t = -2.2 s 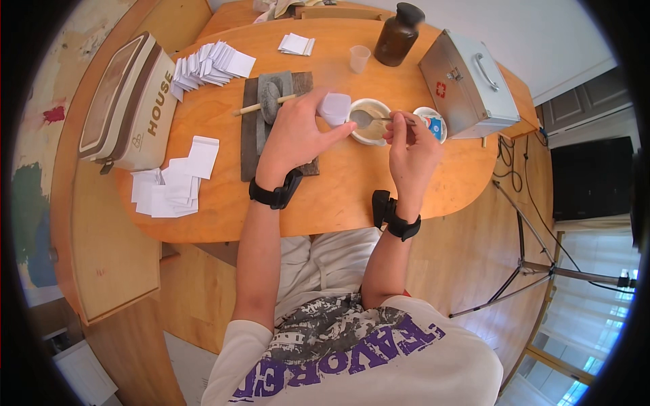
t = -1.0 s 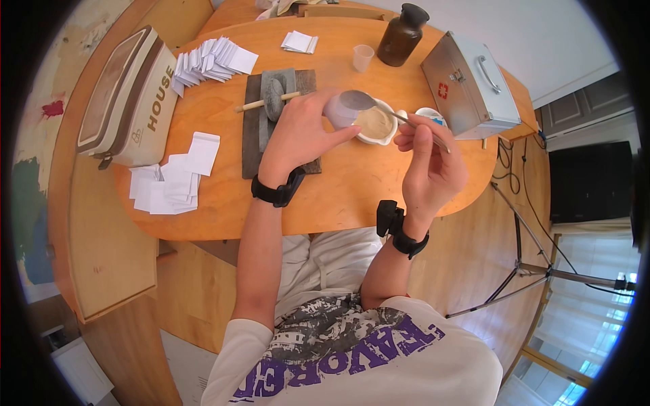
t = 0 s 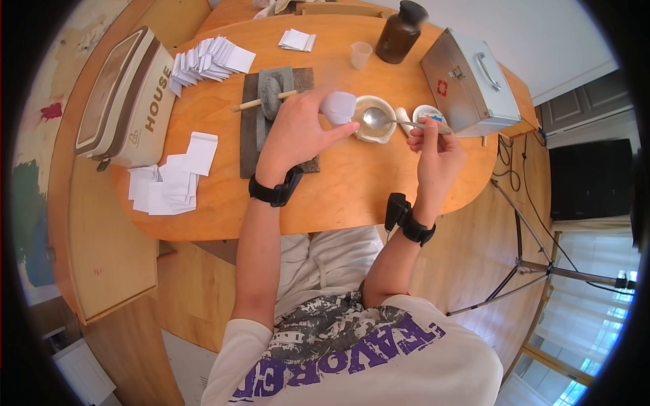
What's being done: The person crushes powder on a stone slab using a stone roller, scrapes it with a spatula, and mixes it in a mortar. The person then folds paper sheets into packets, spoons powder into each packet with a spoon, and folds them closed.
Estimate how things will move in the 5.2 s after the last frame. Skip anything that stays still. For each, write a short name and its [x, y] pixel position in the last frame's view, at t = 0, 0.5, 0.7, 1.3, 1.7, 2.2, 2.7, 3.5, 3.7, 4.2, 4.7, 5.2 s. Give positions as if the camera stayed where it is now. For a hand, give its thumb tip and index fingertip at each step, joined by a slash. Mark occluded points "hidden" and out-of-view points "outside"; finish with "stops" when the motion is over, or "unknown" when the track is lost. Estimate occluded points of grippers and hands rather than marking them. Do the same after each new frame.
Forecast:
metal spoon: [398, 122] [390, 107] [383, 111] [401, 120] [389, 126] [388, 127] [388, 123] [397, 125] [401, 122] [398, 125] [410, 106] [382, 112]
right hand: [431, 120]/[419, 120] [419, 118]/[412, 111] [406, 121]/[403, 114] [424, 119]/[417, 117] [411, 123]/[407, 122] [409, 123]/[406, 121] [406, 121]/[402, 119] [416, 122]/[411, 121] [419, 121]/[416, 119] [417, 122]/[412, 121] [447, 118]/[433, 114] [401, 119]/[399, 112]

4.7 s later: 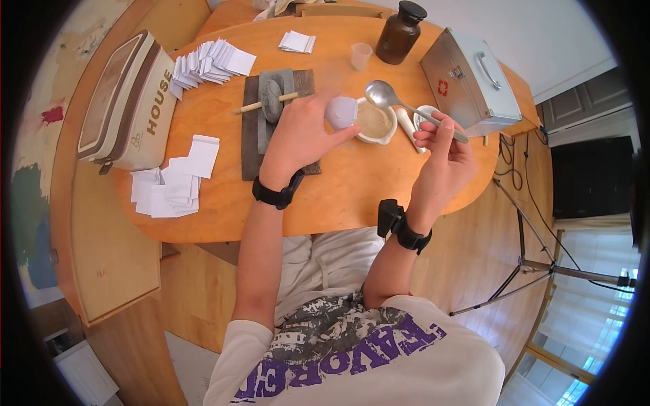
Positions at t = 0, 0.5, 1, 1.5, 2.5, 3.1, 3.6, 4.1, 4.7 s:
metal spoon: [410, 108] [376, 115] [382, 115] [390, 125] [391, 116] [396, 119] [394, 126] [405, 112] [408, 121]
right hand: [447, 119]/[433, 115] [401, 120]/[399, 114] [399, 125]/[394, 118] [409, 119]/[404, 120] [410, 123]/[408, 116] [420, 117]/[414, 115] [417, 119]/[407, 122] [440, 120]/[427, 114] [433, 119]/[423, 118]

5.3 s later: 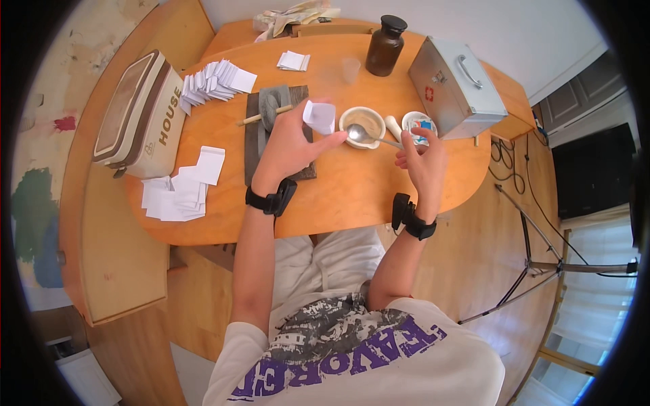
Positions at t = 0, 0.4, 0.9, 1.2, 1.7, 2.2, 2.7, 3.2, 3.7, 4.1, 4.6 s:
metal spoon: [382, 140] [387, 164] stops
white paper packet: [319, 117] [314, 130] [301, 163] [307, 168] [309, 174] [311, 177] [310, 175] [314, 181] [215, 80] [221, 72] hidden
left hand: [341, 136]/[331, 107] [329, 162]/[336, 125] [304, 177]/[326, 146] [287, 159]/[288, 137] [284, 161]/[288, 148] [293, 165]/[294, 156] [290, 169]/[290, 159] [298, 176]/[297, 170] [221, 79]/[220, 77] [229, 82]/[227, 76] [204, 117]/[196, 118]
right hand: [403, 132]/[409, 133] [415, 130]/[421, 122] [317, 149]/[317, 144] [320, 149]/[321, 146] [318, 152]/[317, 152] [316, 161]/[310, 151] [325, 159]/[324, 155] [319, 154]/[323, 152] [339, 136]/[332, 133] [359, 135]/[352, 132] [356, 131]/[350, 126]

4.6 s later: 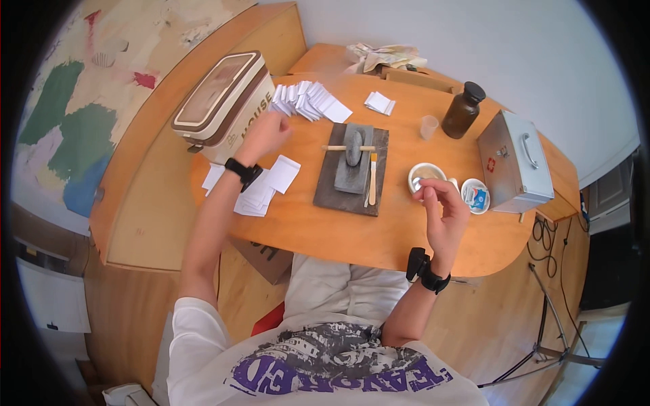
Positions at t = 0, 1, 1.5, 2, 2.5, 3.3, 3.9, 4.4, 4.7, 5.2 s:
metal spoon: [430, 187] [430, 187] [430, 187] [430, 187] [430, 187] [430, 187] [430, 187] [450, 169] [451, 171] [464, 162]
white paper packet: [282, 174] [331, 207] [354, 194] [366, 189] [375, 197] [376, 204] [388, 152] [390, 165] [392, 166] [394, 156]
left hand: [292, 130]/[283, 128] [324, 189]/[324, 183] [362, 198]/[354, 169] [362, 211]/[357, 167] [361, 210]/[366, 181] [385, 231]/[392, 199] [407, 169]/[399, 159] [408, 183]/[404, 168] [407, 183]/[404, 167] [402, 174]/[407, 153]
right hand: [426, 188]/[422, 182] [351, 201]/[353, 193] [370, 193]/[378, 185] [379, 193]/[374, 186] [374, 208]/[374, 197] [386, 209]/[381, 196] [469, 208]/[477, 210] [445, 186]/[446, 181] [448, 189]/[448, 186] [480, 181]/[471, 180]

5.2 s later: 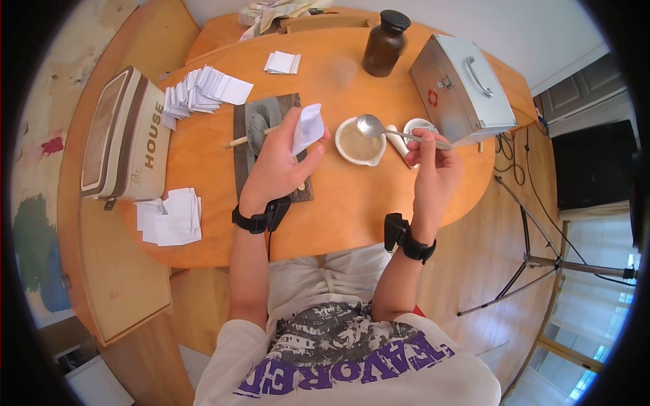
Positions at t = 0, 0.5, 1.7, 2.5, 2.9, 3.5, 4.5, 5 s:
metal spoon: [398, 133] [352, 121] [374, 146] [389, 134] [344, 145] [379, 145] [390, 135] [346, 141]
left hand: [322, 151]/[321, 122] [325, 143]/[312, 111] [337, 155]/[308, 114] [336, 161]/[313, 127] [339, 164]/[309, 108] [336, 158]/[307, 109] [338, 162]/[311, 110] [339, 164]/[313, 111]
right hand: [425, 131]/[413, 132] [382, 119]/[371, 115] [386, 147]/[384, 144] [425, 141]/[409, 135] [366, 156]/[362, 145] [395, 146]/[392, 144] [427, 139]/[410, 136] [360, 157]/[361, 143]

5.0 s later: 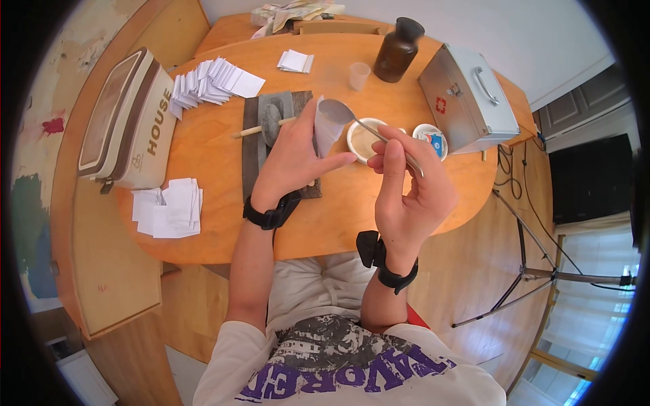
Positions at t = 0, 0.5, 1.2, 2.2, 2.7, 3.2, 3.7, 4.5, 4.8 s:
metal spoon: [370, 130] [403, 129] [389, 148] [370, 133] [392, 146] [392, 153] [408, 136] [348, 140] [405, 137]
left hand: [354, 158]/[331, 105] [350, 155]/[329, 121] [354, 160]/[326, 104] [355, 159]/[333, 106] [354, 159]/[332, 102] [353, 157]/[334, 122] [352, 157]/[330, 123] [354, 157]/[322, 103] [354, 157]/[322, 98]
right hand: [383, 147]/[385, 132] [434, 138]/[420, 132] [410, 145]/[399, 145] [386, 147]/[386, 136] [406, 149]/[403, 145] [413, 149]/[403, 149] [442, 140]/[424, 138] [366, 160]/[364, 144] [432, 153]/[423, 142]

